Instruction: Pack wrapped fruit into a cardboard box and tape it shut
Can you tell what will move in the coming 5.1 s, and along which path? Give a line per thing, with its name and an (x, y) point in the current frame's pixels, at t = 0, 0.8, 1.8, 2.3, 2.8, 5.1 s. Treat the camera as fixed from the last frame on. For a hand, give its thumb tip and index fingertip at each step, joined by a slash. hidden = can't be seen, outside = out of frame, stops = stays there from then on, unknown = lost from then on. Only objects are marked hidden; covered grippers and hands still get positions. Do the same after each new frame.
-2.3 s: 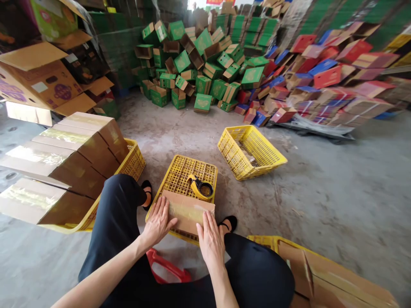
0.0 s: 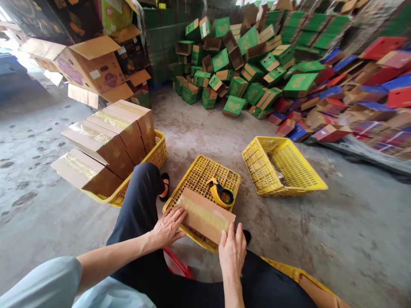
taped brown cardboard box: (204, 217) (205, 218) (204, 219) (204, 220) (204, 218) (135, 147)
right hand: (224, 230)/(229, 222) (174, 220)/(176, 205) (227, 237)/(226, 235) (226, 242)/(227, 236) (227, 239)/(226, 235) (163, 162)/(175, 154)

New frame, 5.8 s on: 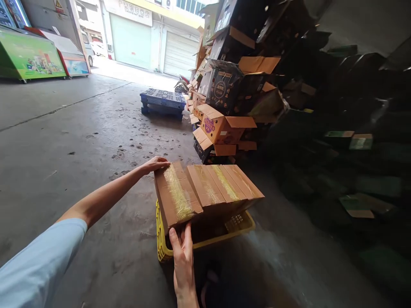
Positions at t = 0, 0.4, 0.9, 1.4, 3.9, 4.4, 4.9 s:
taped brown cardboard box: (177, 197) (182, 190) (182, 191) (187, 230) stops
left hand: (174, 164)/(169, 167) (184, 164)/(177, 167) (183, 167)/(178, 167) (232, 257)/(237, 249) outside outside outside
right hand: (174, 227)/(188, 218) (180, 213)/(190, 212) (176, 213)/(189, 212) (222, 304)/(221, 277) unknown

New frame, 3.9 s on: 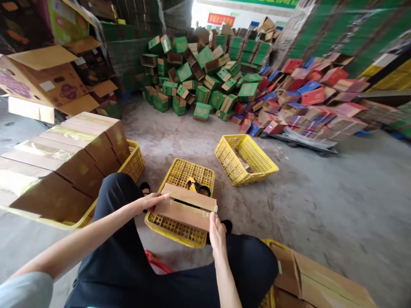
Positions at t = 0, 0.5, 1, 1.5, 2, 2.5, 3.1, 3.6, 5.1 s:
left hand: (172, 195)/(168, 199) (170, 196)/(165, 191) (164, 194)/(165, 196) (173, 205)/(168, 210) (175, 211)/(182, 209) (176, 208)/(179, 207) (169, 199)/(175, 183) (174, 198)/(177, 181) (173, 200)/(175, 186)
right hand: (213, 212)/(209, 212) (210, 209)/(208, 211) (224, 213)/(214, 211) (202, 212)/(201, 207) (196, 213)/(200, 196) (196, 211)/(202, 195) (198, 214)/(196, 197) (206, 215)/(211, 200) (199, 208)/(200, 203)

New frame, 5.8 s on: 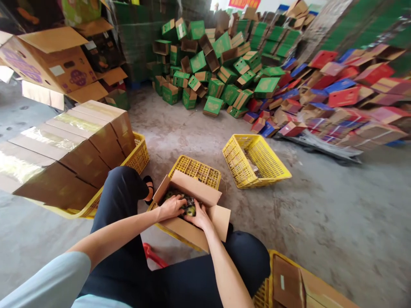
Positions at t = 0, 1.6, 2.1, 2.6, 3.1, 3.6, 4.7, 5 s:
left hand: (183, 211)/(186, 206) (180, 214)/(187, 211) (180, 220)/(184, 211) (178, 216)/(185, 211) (181, 199)/(185, 194) (189, 202)/(187, 198) (177, 198)/(180, 194) (180, 200)/(178, 196)
right hand: (187, 218)/(194, 200) (188, 205)/(191, 199) (200, 206)/(196, 208) (198, 206)/(194, 209) (210, 205)/(208, 212) (203, 203)/(199, 206) (200, 206)/(198, 201) (198, 211)/(197, 200)

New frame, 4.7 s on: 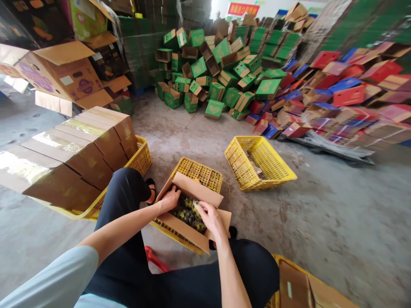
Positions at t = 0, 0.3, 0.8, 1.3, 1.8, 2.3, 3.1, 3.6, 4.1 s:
left hand: (178, 199)/(181, 195) (180, 201)/(179, 197) (180, 192)/(180, 195) (186, 194)/(188, 195) (176, 207)/(179, 207) (185, 222)/(188, 213) (174, 202)/(177, 201) (186, 196)/(187, 197) (190, 196)/(188, 201)
right hand: (200, 206)/(199, 202) (199, 212)/(198, 202) (196, 204)/(196, 197) (190, 210)/(191, 200) (198, 213)/(199, 200) (209, 209)/(204, 204) (203, 206)/(199, 203) (195, 205)/(192, 203) (198, 205)/(195, 201)

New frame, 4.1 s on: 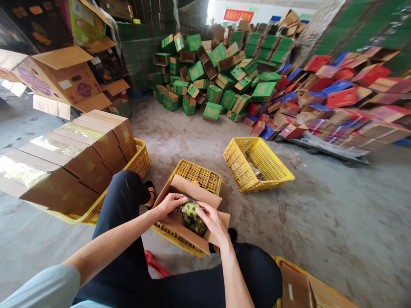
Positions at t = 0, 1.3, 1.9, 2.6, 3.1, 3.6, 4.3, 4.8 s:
left hand: (189, 199)/(187, 204) (190, 204)/(193, 202) (192, 203)/(193, 206) (190, 200)/(191, 197) (192, 203)/(195, 196) (189, 198)/(193, 201) (192, 207)/(193, 198) (188, 196)/(191, 203)
right hand: (197, 207)/(194, 203) (209, 203)/(207, 195) (209, 205)/(206, 208) (205, 206)/(204, 195) (205, 205)/(201, 201) (209, 204)/(205, 204) (212, 201)/(208, 201) (208, 204)/(205, 203)

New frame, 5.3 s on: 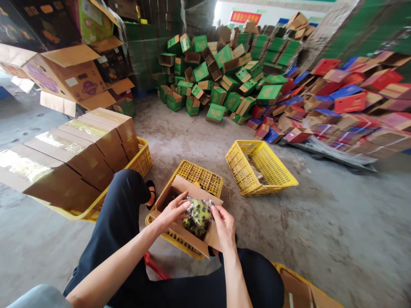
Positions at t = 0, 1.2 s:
right hand: (212, 206)/(208, 209) (210, 206)/(208, 198)

